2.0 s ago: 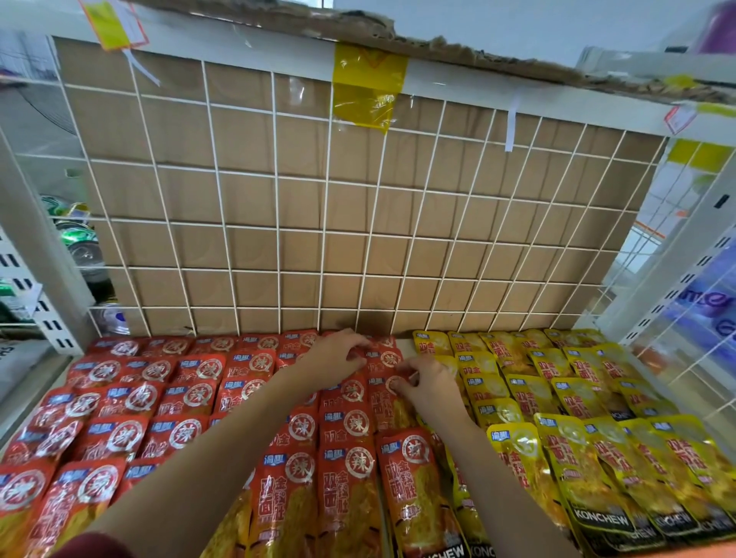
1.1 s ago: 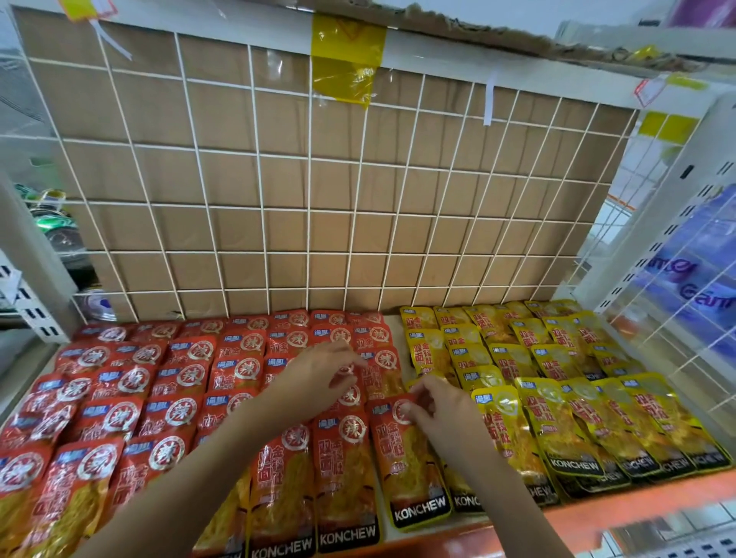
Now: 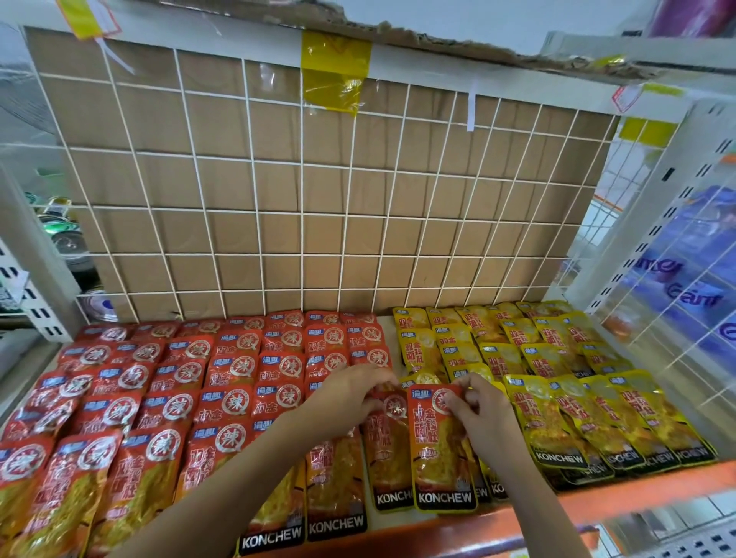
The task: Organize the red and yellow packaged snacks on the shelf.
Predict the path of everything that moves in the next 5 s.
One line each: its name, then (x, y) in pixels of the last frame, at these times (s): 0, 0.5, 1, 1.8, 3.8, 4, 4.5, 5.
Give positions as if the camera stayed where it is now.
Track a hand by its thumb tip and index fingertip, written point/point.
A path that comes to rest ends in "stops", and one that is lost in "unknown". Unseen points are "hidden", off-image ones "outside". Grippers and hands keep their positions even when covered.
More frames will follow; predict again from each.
red KONCHEW snack packet: (440, 448) (421, 446) (393, 463) (395, 455) stops
red KONCHEW snack packet: (389, 451) (375, 422) (378, 391) (386, 376) stops
left hand: (388, 403)/(401, 381) (373, 370)/(384, 362) (371, 367)/(385, 361) (343, 375)/(350, 345) (408, 448)/(390, 411) (408, 440)/(389, 410) (442, 393)/(407, 365) (438, 356)/(426, 335)
right hand: (444, 393)/(451, 397) (423, 390)/(431, 394) (389, 403)/(397, 399) (376, 413)/(382, 367) (429, 460)/(421, 425) (461, 422)/(455, 391) (508, 385)/(492, 355) (497, 365)/(479, 341)

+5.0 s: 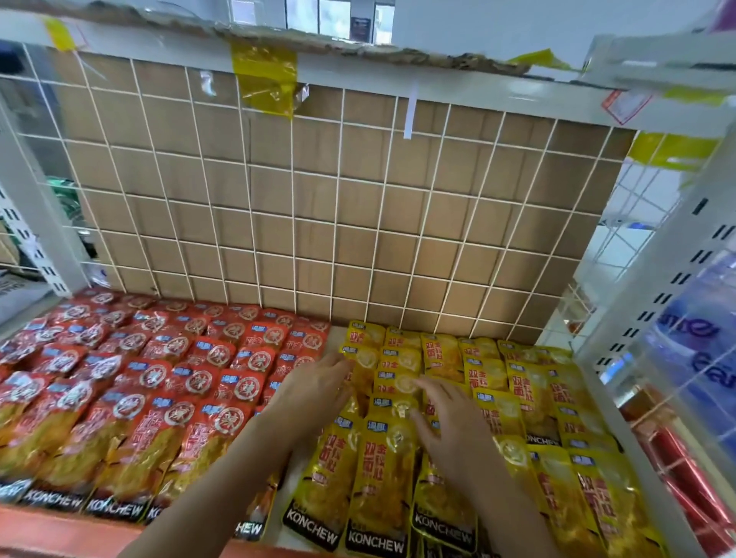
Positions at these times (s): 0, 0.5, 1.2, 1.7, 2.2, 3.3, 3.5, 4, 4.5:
yellow KONCHEW snack packet: (325, 483) (325, 483) (325, 483) (325, 483) (325, 483) (325, 483) (325, 483) (325, 483) (320, 467)
yellow KONCHEW snack packet: (329, 410) (329, 410) (323, 407) (323, 409) (325, 408) (350, 383) (350, 382) (350, 380) (341, 405)
left hand: (357, 377)/(359, 353) (360, 351)/(365, 334) (358, 349)/(355, 339) (357, 350)/(352, 340) (357, 344)/(352, 342) (359, 338)/(352, 336) (359, 337)/(352, 336) (352, 339)/(354, 336) (356, 427)/(373, 390)
right hand: (406, 401)/(404, 370) (375, 381)/(375, 361) (352, 383)/(350, 366) (348, 388)/(350, 373) (345, 397)/(348, 376) (367, 359)/(368, 354) (368, 360)/(368, 354) (385, 352)/(386, 349) (377, 424)/(388, 416)

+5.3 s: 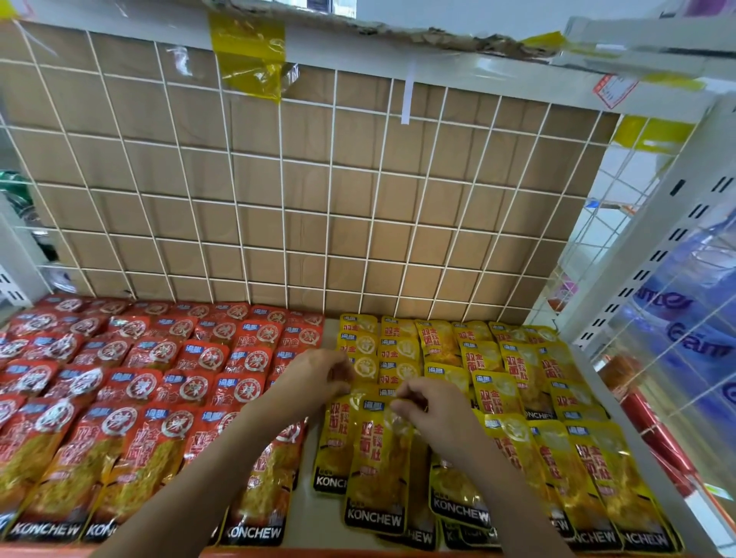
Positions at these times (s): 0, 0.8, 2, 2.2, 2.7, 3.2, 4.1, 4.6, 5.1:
yellow KONCHEW snack packet: (378, 465) (345, 475) (350, 471) stops
yellow KONCHEW snack packet: (336, 443) (341, 397) (350, 396) stops
left hand: (352, 378)/(355, 370) (337, 371)/(348, 360) (337, 359)/(339, 331) (341, 372)/(355, 360) (346, 371)/(351, 362) (346, 365)/(349, 354) (341, 311)/(353, 325) (340, 314)/(352, 326) (352, 391)/(342, 370)
right hand: (387, 401)/(391, 409) (349, 413)/(355, 401) (356, 392)/(366, 368) (359, 395)/(365, 366) (358, 398)/(362, 369) (353, 383)/(367, 349) (369, 341)/(375, 320) (361, 339)/(372, 311) (363, 409)/(364, 389)

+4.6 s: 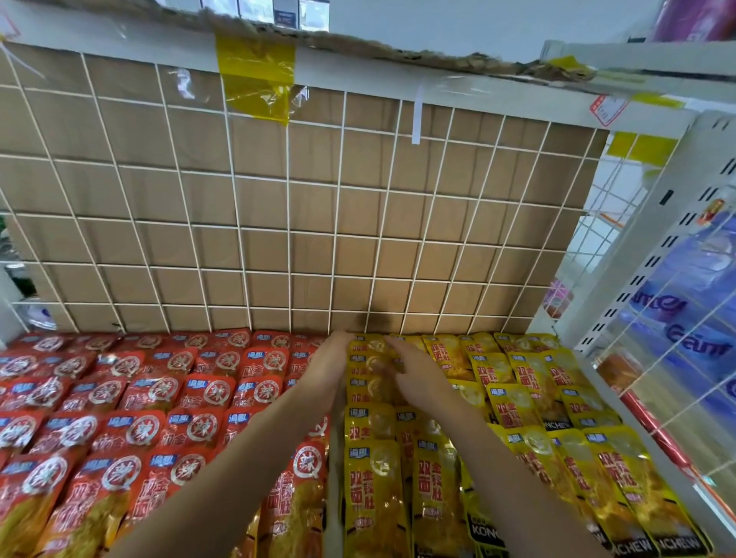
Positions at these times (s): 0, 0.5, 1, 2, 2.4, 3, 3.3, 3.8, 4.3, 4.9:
left hand: (352, 337)/(365, 348) (374, 418)/(357, 395) (357, 441)/(350, 412) (374, 436)/(355, 408) (369, 442)/(357, 404) (382, 393)/(389, 365) (380, 352)/(386, 341) (393, 343)/(401, 336) (391, 344)/(394, 332) (393, 344)/(404, 335)
right hand: (374, 360)/(381, 331) (386, 436)/(383, 414) (382, 432)/(384, 428) (383, 433)/(387, 431) (383, 434)/(385, 434) (434, 406)/(434, 393) (447, 391)/(443, 383) (413, 364)/(414, 341) (408, 364)/(406, 339) (427, 350)/(423, 356)

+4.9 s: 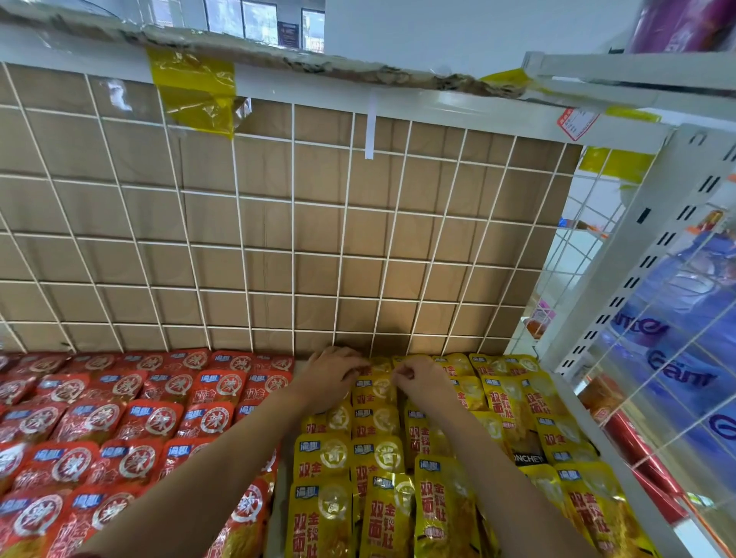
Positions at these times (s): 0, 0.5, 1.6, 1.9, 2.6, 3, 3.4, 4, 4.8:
yellow KONCHEW snack packet: (388, 517) (388, 517) (388, 517) (388, 517) (388, 517) (388, 517) (384, 542) (382, 551) (386, 556)
left hand: (360, 366)/(373, 356) (360, 365)/(374, 355) (367, 376)/(376, 368) (366, 375)/(377, 367) (370, 407)/(373, 392) (370, 409)/(375, 393) (373, 436)/(380, 406) (356, 466)/(364, 460) (365, 483)/(373, 422)
right hand: (395, 373)/(392, 379) (397, 369)/(395, 376) (388, 402)/(397, 402) (391, 397)/(397, 399) (385, 427)/(387, 423) (384, 429)/(387, 424) (390, 470)/(405, 458) (383, 481)/(396, 470) (378, 474)/(389, 462)

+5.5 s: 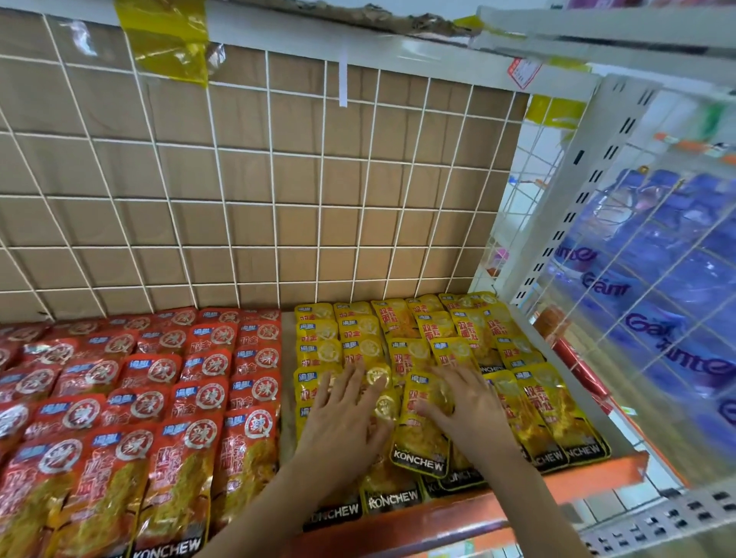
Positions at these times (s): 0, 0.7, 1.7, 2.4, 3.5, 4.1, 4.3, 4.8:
yellow KONCHEW snack packet: (421, 426) (426, 423) (433, 449) (427, 432) stops
left hand: (395, 419)/(388, 364) (394, 391)/(388, 374) (416, 370)/(411, 354) (399, 328)/(396, 303) (398, 319)/(402, 308) (374, 312)/(383, 297) stops
right hand: (412, 404)/(431, 372) (444, 368)/(433, 361) (431, 383)/(420, 364) (405, 361)/(411, 329) (415, 329)/(416, 326) (407, 321)/(406, 319) (403, 316)/(402, 314) (399, 313)/(398, 311)

